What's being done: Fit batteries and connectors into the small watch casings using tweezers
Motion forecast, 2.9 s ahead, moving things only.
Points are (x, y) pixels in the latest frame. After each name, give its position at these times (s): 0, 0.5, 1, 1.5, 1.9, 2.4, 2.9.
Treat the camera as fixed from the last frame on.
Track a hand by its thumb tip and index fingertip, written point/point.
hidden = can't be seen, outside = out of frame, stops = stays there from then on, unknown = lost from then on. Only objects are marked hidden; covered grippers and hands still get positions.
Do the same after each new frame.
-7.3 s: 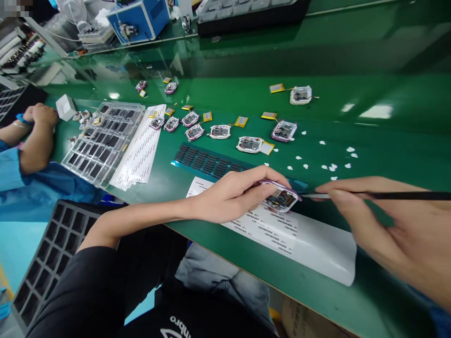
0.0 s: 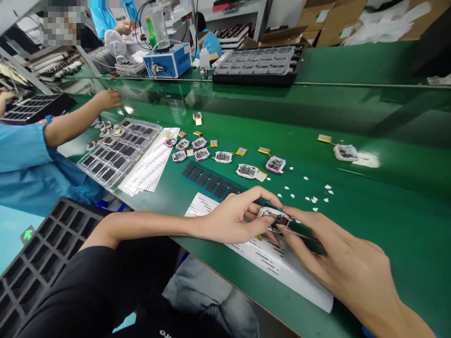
metal tweezers: (304, 237) (287, 242) (291, 246) (311, 237) (314, 256) (322, 273) (300, 273)
white watch casing with battery: (275, 220) (263, 215) (267, 218) (270, 214) (274, 227) (265, 224) (264, 226)
left hand: (278, 223)/(281, 209) (269, 219)/(284, 214) (272, 219)/(283, 215) (273, 215)/(286, 214) (278, 228)/(300, 229) (287, 237)/(285, 230) (292, 241)/(280, 229)
right hand: (289, 225)/(282, 206) (284, 227)/(280, 205) (288, 231)/(280, 222) (304, 225)/(292, 222) (304, 246)/(293, 221) (299, 239)/(296, 221) (302, 263)/(291, 231)

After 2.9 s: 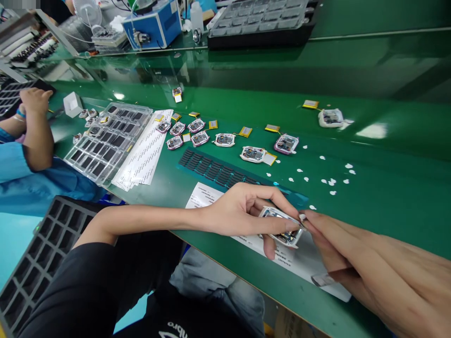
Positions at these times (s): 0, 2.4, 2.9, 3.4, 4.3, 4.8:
metal tweezers: (326, 278) hidden (330, 259) (319, 275) (339, 225) (362, 212)
white watch casing with battery: (281, 226) (273, 219) (276, 223) (276, 217) (281, 225) (284, 235)
left hand: (315, 240)/(296, 222) (283, 222)/(274, 217) (281, 227)/(279, 217) (289, 221)/(277, 210) (289, 236)/(289, 215) (293, 241)/(295, 239)

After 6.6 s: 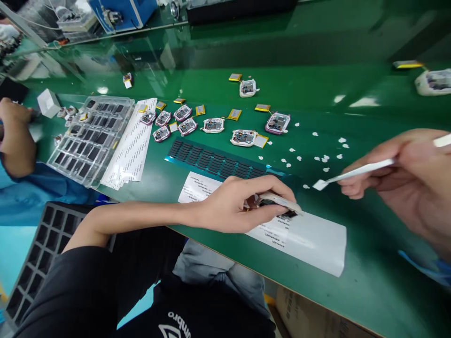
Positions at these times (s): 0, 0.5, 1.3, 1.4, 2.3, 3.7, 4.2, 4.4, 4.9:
metal tweezers: (388, 162) (356, 183) (349, 178) (349, 177) (371, 186) hidden hidden hidden (322, 257)
white watch casing with battery: (280, 205) (280, 214) (282, 217) (282, 217) (276, 185) (280, 208) (271, 154) (265, 160) (257, 166)
left hand: (287, 210)/(291, 206) (275, 230)/(306, 210) (273, 233)/(305, 207) (274, 233)/(307, 209) (277, 187)/(286, 182) (274, 209)/(278, 209) (277, 155)/(272, 184) (278, 158)/(270, 181) (290, 168)/(250, 166)
right hand: (392, 146)/(360, 169) (335, 177)/(313, 204) (318, 178)/(306, 197) (316, 178)/(305, 197) (337, 192)/(320, 200) unknown

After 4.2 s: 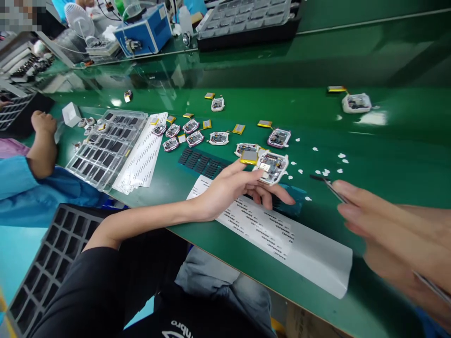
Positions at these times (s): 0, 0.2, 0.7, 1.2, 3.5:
metal tweezers: hidden hidden (322, 264) (311, 265) (361, 276)
white watch casing with battery: (271, 167) (263, 172) (250, 176) (251, 186) (204, 103)
small black adhesive strip: hidden hidden (275, 191) (267, 201) hidden
left hand: (277, 167)/(274, 193) (278, 171)/(272, 191) (289, 180)/(253, 177) (291, 195)/(248, 187) (225, 107)/(223, 102)

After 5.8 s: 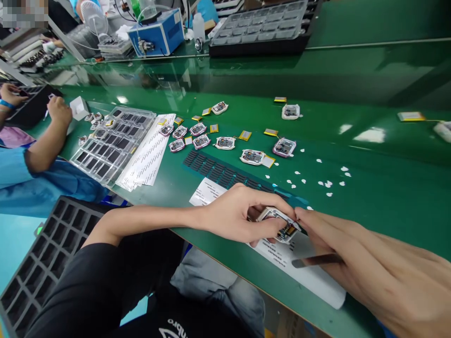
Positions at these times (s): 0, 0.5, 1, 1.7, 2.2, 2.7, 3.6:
metal tweezers: (321, 260) (340, 229) (314, 253) (292, 250) (324, 228) (369, 212) (335, 217)
left hand: (286, 227)/(293, 227) (287, 225)/(295, 223) (284, 221)/(282, 207) (290, 222)/(276, 214) (291, 232)/(282, 217) (313, 236)/(289, 223) (286, 228)/(284, 223)
right hand: (311, 238)/(304, 213) (350, 218)/(331, 181) (330, 263)/(304, 218) (306, 238)/(294, 206) (289, 217)/(283, 222) (364, 191)/(322, 215) (323, 214)/(301, 225)

